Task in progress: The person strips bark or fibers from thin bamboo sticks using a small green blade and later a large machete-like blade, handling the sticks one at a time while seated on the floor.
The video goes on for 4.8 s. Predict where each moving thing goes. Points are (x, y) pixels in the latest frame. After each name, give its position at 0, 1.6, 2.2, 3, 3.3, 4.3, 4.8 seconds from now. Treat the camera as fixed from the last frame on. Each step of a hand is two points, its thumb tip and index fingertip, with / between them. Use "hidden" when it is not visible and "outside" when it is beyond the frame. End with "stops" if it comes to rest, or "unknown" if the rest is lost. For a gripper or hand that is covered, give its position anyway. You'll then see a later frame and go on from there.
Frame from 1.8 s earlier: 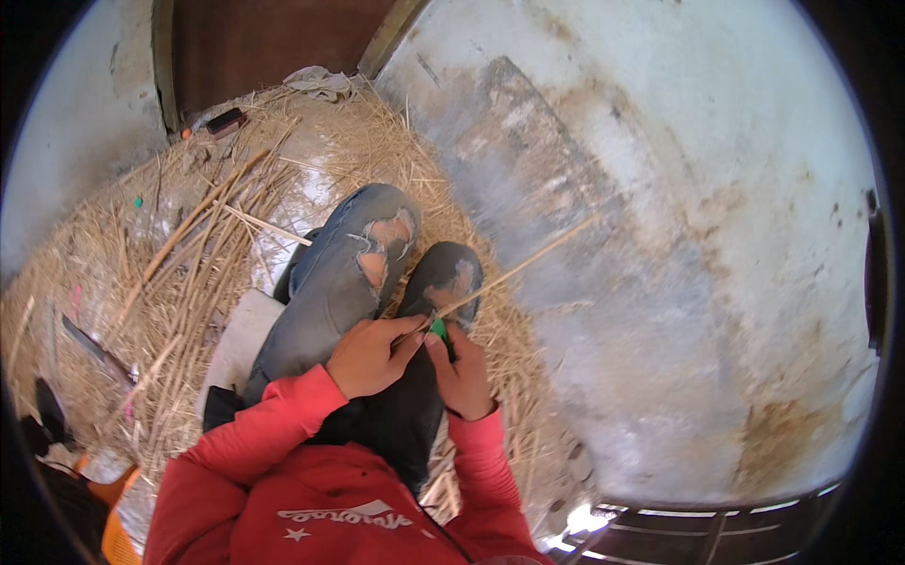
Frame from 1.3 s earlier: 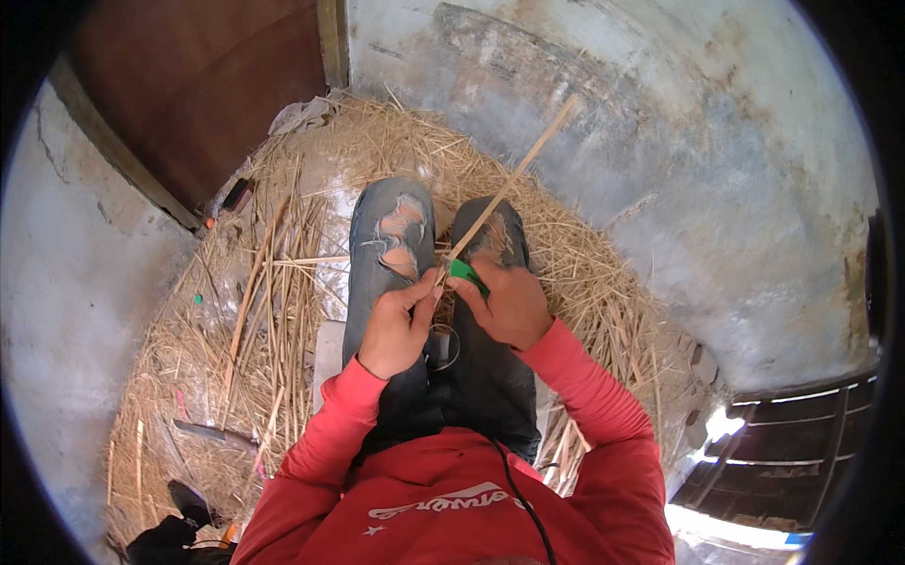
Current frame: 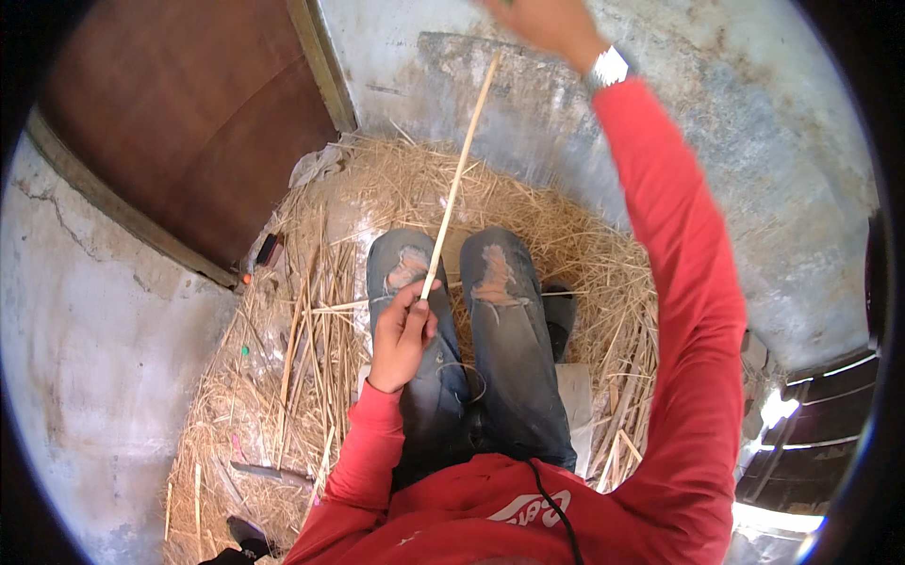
thin bamboo stick: (445, 223) (486, 295) (428, 241) (452, 228) (464, 221) (483, 192) (478, 173)
green utility knife: hidden hidden hidden (459, 273) (531, 135) (577, 121) (512, 158)
left hand: (423, 301)/(437, 290) (430, 376)/(435, 359) (407, 340)/(411, 313) (426, 315)/(427, 295) (429, 301)/(430, 285) (448, 277)/(454, 259) (475, 196)/(479, 180)
right hand: (456, 32)/(487, 24) (641, 131)/(642, 136) (603, 390)/(597, 399) (454, 268)/(479, 267) (521, 140)/(540, 139) (550, 121)/(547, 128) (503, 161)/(513, 170)

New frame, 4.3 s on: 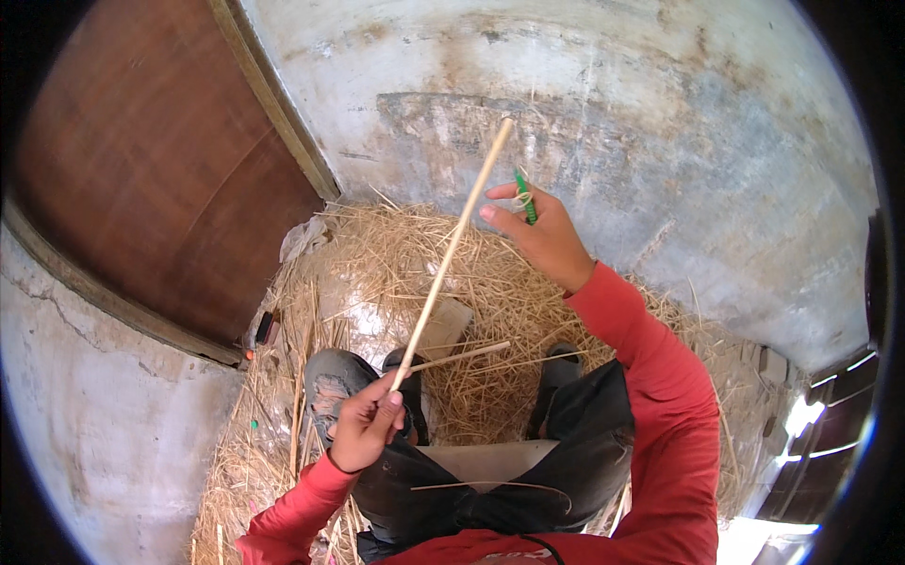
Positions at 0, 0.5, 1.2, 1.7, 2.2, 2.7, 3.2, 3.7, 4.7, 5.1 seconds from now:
thin bamboo stick: (431, 299) (422, 280) (432, 313) (409, 298) (433, 310) (427, 323) (387, 316) (377, 331) (343, 372) (316, 367)
green utility knife: (526, 201) (454, 260) (453, 253) (453, 249) (500, 210) (566, 204) (618, 202) (577, 285) outside (531, 324)
left hand: (400, 398)/(408, 374) (419, 310)/(426, 287) (417, 345)/(419, 327) (394, 322)/(417, 313) (421, 338)/(436, 322) (417, 359)/(422, 342) (378, 334)/(401, 333) (371, 320)/(391, 309) (333, 335)/(349, 325) (304, 346)/(319, 335)
right hand: (491, 212)/(493, 214) (441, 271)/(461, 269) (516, 174)/(525, 188) (425, 262)/(432, 267) (481, 215)/(493, 230) (492, 228)/(498, 234) (603, 199)/(616, 223) (550, 280)/(561, 299) (807, 481)/(770, 522) (520, 330)/(522, 320)

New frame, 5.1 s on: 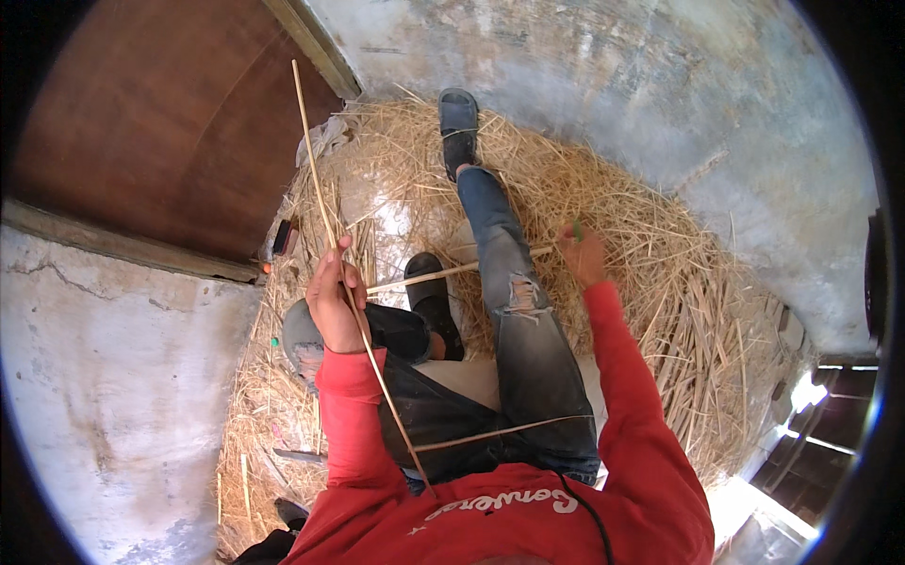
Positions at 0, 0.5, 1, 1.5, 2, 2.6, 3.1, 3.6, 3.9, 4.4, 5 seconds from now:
thin bamboo stick: (345, 277) (344, 284) (365, 288) (229, 371) (381, 363) (475, 350) (463, 331) (451, 350) (439, 367) (443, 361) (453, 359)
green utility knife: (577, 232) (568, 260) (709, 384) (645, 371) (511, 354) (524, 299) (464, 349) (454, 362) (447, 369) (473, 350) (462, 364)
thicker bamboo stick: (452, 271) (465, 272) (636, 340) (616, 369) stops
left hand: (331, 253)/(348, 239) (327, 260)/(345, 244) (348, 255)/(369, 238) (187, 347)/(183, 272) (407, 347)/(425, 335) (456, 392)/(451, 382) (441, 369)/(438, 365) (431, 392)/(433, 386) (420, 413)/(418, 402) (421, 407)/(418, 397) (437, 396)/(438, 391)
right hand: (565, 238)/(566, 226) (565, 264)/(565, 252) (702, 383)/(707, 374) (636, 362)/(635, 357) (486, 346)/(473, 332) (521, 272)/(499, 275) (458, 357)/(479, 357) (447, 371)/(471, 371) (451, 368)/(471, 366) (464, 359)/(484, 355) (456, 374)/(478, 374)

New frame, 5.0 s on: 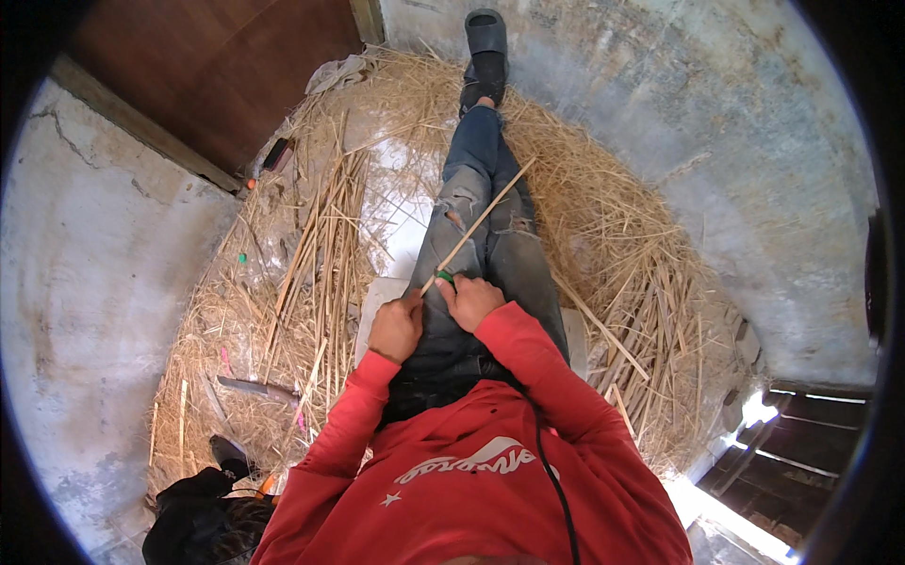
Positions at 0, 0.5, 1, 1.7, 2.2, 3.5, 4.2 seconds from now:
thin bamboo stick: (441, 267) (423, 284) (375, 329) (344, 312) (440, 268) (370, 312) (445, 272)
green utility knife: (447, 277) (430, 292) (456, 260) (464, 267) (470, 273) hidden (458, 273)
left hand: (419, 304)/(419, 300) (397, 328)/(398, 322) (335, 383)/(334, 373) (300, 388)/(306, 376) (416, 302)/(418, 301) (292, 383)/(304, 385) (419, 302)/(418, 304)
right hand: (441, 283)/(460, 292) (425, 299)/(447, 299) (451, 262)/(468, 271) (644, 195)/(645, 214) (464, 271)/(481, 283) (625, 188)/(629, 211) (453, 277)/(469, 293)

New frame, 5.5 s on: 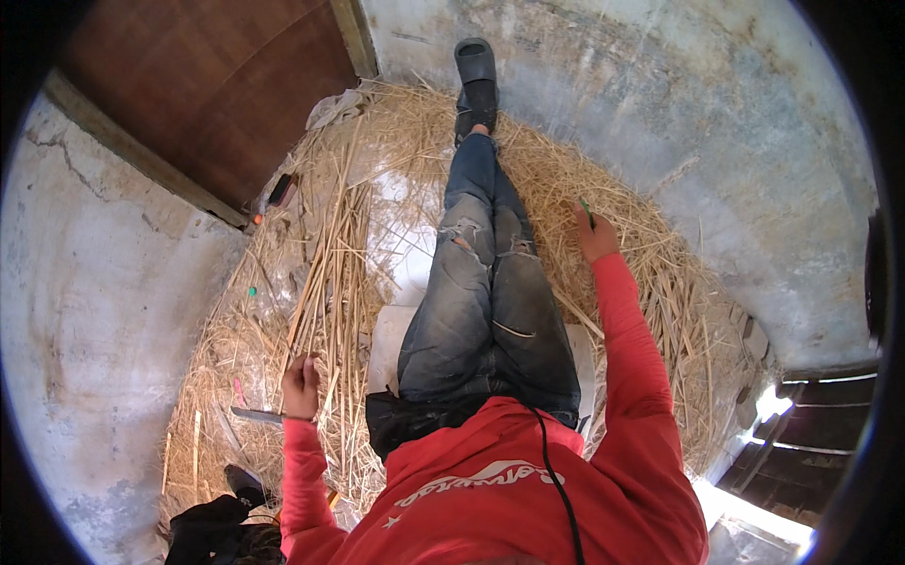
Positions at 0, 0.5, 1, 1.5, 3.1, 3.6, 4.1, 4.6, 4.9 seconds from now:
green utility knife: (588, 216) (619, 346) (625, 365) (624, 353) (679, 191) (630, 251) (612, 319) stops
thicker bamboo stick: (583, 316) (583, 316) (598, 328) (600, 322) (529, 198) (396, 226) (441, 236) (500, 218) (502, 220)
left hand: (310, 361)/(317, 356) (353, 387)/(336, 376) (321, 412)/(302, 411) (345, 423)/(325, 418) (340, 279)/(350, 241) (292, 276)/(299, 262) (361, 279)/(366, 265) (317, 393)/(297, 414) (311, 402)/(304, 409)
right hand: (577, 209)/(580, 227) (609, 350)/(619, 340) (637, 344)/(626, 352) (634, 337)/(624, 342) (682, 152)/(672, 151) (632, 245)/(633, 247) (509, 245)/(494, 244) (475, 230)/(475, 227) (504, 219)/(504, 218)

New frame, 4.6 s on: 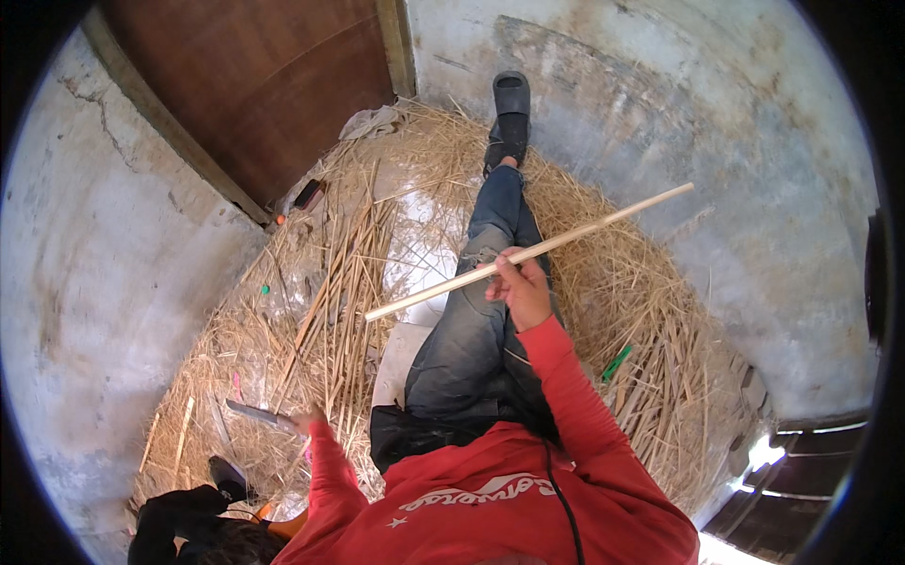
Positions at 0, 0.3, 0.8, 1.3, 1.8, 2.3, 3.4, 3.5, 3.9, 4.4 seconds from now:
thicker bamboo stick: (534, 250) (549, 248) (572, 265) (614, 295) (592, 257) (480, 180) (519, 175) (514, 180) (452, 180) (469, 119)
machete with wooden handle: (266, 417) (266, 417) (272, 412) (276, 402) (254, 379) (338, 188) (487, 101) (488, 108) (562, 98) (576, 151)
left hand: (324, 396)/(300, 413) (316, 404)/(307, 410) (311, 407)/(312, 414) (289, 399)/(296, 404) (263, 374)/(262, 366) (377, 223)/(369, 216) (502, 176)/(502, 166) (500, 181)/(507, 173) (426, 167)/(458, 178) (446, 98)/(470, 117)
right hand: (508, 260)/(507, 257) (535, 252)/(536, 252) (554, 262)/(555, 262) (598, 287)/(597, 287) (608, 255)/(598, 253) (490, 188)/(486, 180) (510, 147)/(490, 168) (492, 153)/(476, 175) (556, 118)/(542, 116) (566, 232)/(560, 249)

